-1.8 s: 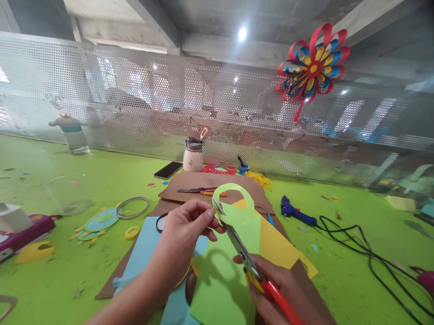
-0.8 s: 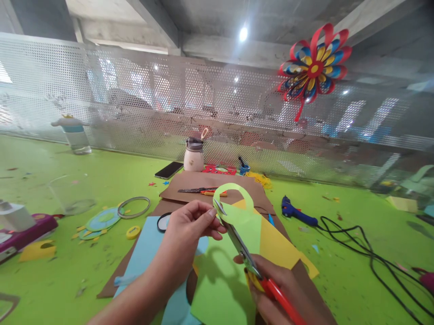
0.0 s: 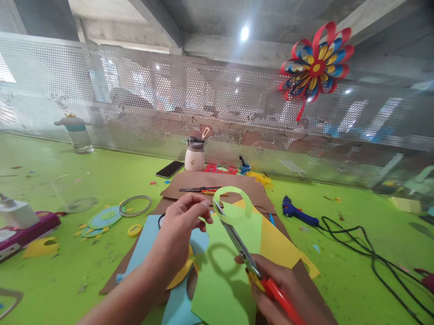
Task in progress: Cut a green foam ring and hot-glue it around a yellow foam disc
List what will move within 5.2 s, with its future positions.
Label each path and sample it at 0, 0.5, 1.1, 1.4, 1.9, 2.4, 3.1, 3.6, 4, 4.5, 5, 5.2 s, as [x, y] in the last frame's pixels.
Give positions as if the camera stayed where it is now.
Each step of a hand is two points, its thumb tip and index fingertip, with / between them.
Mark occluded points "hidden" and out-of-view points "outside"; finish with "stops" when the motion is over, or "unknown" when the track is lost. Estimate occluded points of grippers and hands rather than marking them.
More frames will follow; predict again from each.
light green foam ring: [233, 206] [226, 211] [223, 211] [222, 214] [221, 215] [223, 213] [232, 204] stops
left hand: [213, 202]/[210, 208] [212, 199]/[221, 211] [212, 202]/[213, 210] [211, 202]/[214, 211] [210, 202]/[212, 213] [209, 200]/[211, 211] [216, 205]/[214, 215] [218, 206]/[214, 214] stops
right hand: [261, 297]/[237, 261] [260, 308]/[232, 270] [257, 299]/[236, 268] [253, 301]/[232, 273] [258, 302]/[236, 275] [253, 298]/[234, 274] [254, 291]/[238, 258] [255, 293]/[238, 259] [255, 290]/[238, 261] [250, 286]/[237, 261] stops

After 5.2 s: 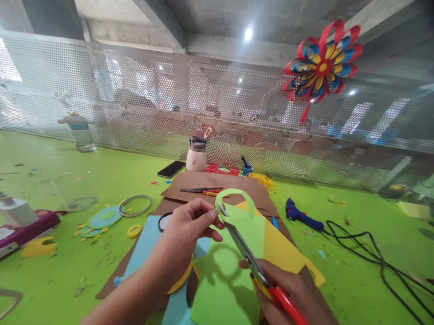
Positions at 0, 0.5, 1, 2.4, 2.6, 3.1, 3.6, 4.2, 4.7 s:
right hand: [256, 295]/[241, 266] [253, 292]/[240, 267] [256, 293]/[243, 265] [256, 291]/[242, 273] [260, 291]/[242, 273] [258, 291]/[240, 272] [255, 292]/[240, 273] [259, 300]/[241, 269] [261, 303]/[242, 268]

